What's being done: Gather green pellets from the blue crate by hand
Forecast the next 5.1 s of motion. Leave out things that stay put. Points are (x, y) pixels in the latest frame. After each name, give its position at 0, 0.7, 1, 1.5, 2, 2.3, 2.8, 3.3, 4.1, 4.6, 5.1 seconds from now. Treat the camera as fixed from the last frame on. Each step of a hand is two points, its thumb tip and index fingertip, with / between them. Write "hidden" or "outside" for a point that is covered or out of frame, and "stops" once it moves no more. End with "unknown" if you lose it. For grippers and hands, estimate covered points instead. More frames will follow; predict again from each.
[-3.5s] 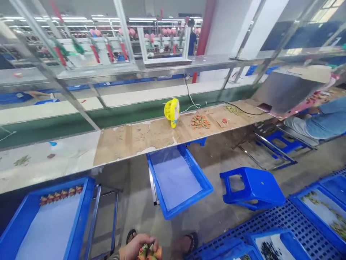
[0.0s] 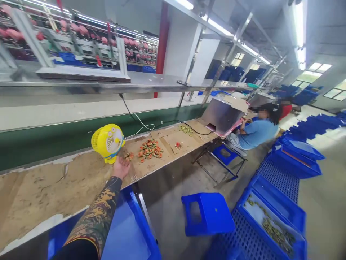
handful of green pellets: hidden hidden hidden hidden hidden hidden outside outside outside (266, 240) (248, 176)
left hand: (119, 156)/(124, 155) outside outside outside outside outside outside outside outside (263, 234)/(264, 238) (248, 169)/(243, 172)

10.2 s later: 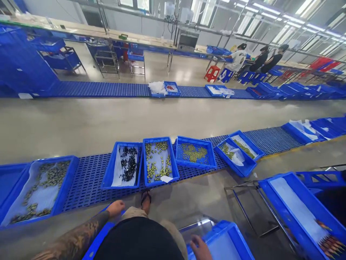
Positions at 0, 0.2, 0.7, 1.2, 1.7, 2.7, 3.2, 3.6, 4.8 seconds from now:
handful of green pellets: hidden hidden hidden hidden hidden (161, 174) (160, 173) (160, 172) (154, 171)
white crate liner sheet: (157, 161) (157, 161) (157, 161) (157, 161) (157, 161) (157, 161) (159, 156) stops
left hand: (127, 207)/(123, 211) (133, 190)/(132, 192) (142, 214)/(142, 213) (149, 191)/(149, 188) (150, 191)/(151, 189) (157, 175)/(155, 172) (159, 173)/(158, 173) (160, 171)/(159, 172) (152, 173)/(153, 173)
right hand: (189, 242)/(187, 239) (184, 214)/(183, 212) (165, 160)/(166, 158) unknown

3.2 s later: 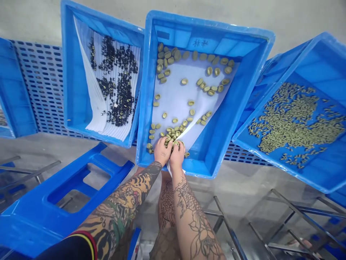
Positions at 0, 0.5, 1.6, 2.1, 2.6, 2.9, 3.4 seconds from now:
handful of green pellets: (171, 140) (171, 145) (159, 137) (160, 135) (160, 139) (161, 144) (157, 215)
left hand: (170, 142)/(169, 138) (172, 146)/(171, 143) (154, 138)/(157, 137) unknown
right hand: (176, 143)/(177, 141) (177, 146)/(176, 141) (168, 131)/(166, 123) (160, 121)/(162, 116) (158, 134)/(159, 134) (160, 139)/(158, 140) (161, 219)/(155, 193)

